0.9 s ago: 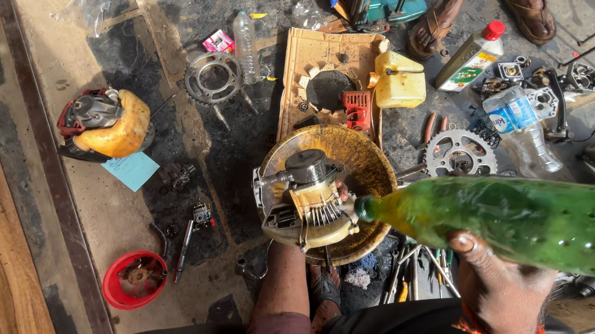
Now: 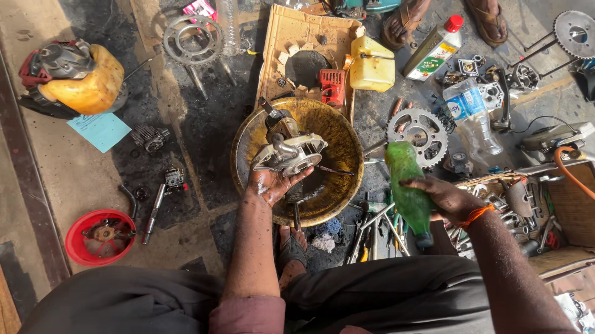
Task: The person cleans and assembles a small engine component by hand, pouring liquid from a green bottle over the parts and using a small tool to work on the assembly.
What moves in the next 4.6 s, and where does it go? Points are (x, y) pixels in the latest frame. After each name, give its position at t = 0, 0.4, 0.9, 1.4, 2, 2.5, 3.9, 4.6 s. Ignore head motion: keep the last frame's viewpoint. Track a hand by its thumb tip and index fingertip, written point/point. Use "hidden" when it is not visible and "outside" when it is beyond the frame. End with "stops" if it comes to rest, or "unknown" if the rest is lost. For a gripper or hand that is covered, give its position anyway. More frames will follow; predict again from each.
small finned engine assembly: (288, 151) (286, 153) (301, 160) (304, 160) (301, 148) (309, 170) (300, 143) (321, 152)
green plastic bottle: (408, 190) (394, 197) (384, 184) (391, 187) stops
small toothbrush: (335, 171) (335, 171) (335, 171) hidden hidden hidden (356, 172) (349, 182)
left hand: (270, 142)/(294, 139) (264, 146)/(286, 142) (274, 146)/(303, 149) (277, 139)/(312, 154) (258, 146)/(295, 142) (279, 161)/(295, 163) (267, 132)/(287, 131) (285, 137)/(292, 132)
right hand: (410, 184)/(398, 180) (399, 205)/(417, 188) (397, 189)/(405, 172) (339, 180)/(343, 159) (340, 164)/(342, 157) (327, 177)/(332, 165) (373, 195)/(371, 191) (378, 203)/(367, 199)

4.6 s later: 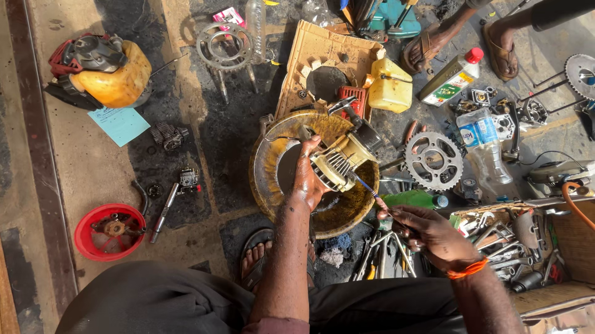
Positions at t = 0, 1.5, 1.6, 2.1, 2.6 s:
small finned engine assembly: (342, 160) (361, 167) (367, 162) (368, 162) (357, 157)
small toothbrush: (370, 191) (380, 195) (386, 190) (391, 191) (381, 185)
left hand: (310, 142)/(313, 138) (334, 141)/(335, 144) (335, 140)/(336, 147) (335, 142)/(340, 143) (328, 139)/(336, 145)
right hand: (399, 215)/(386, 210) (397, 206)/(396, 195) (393, 203)/(393, 193) (397, 209)/(397, 199) (396, 203)/(390, 197)

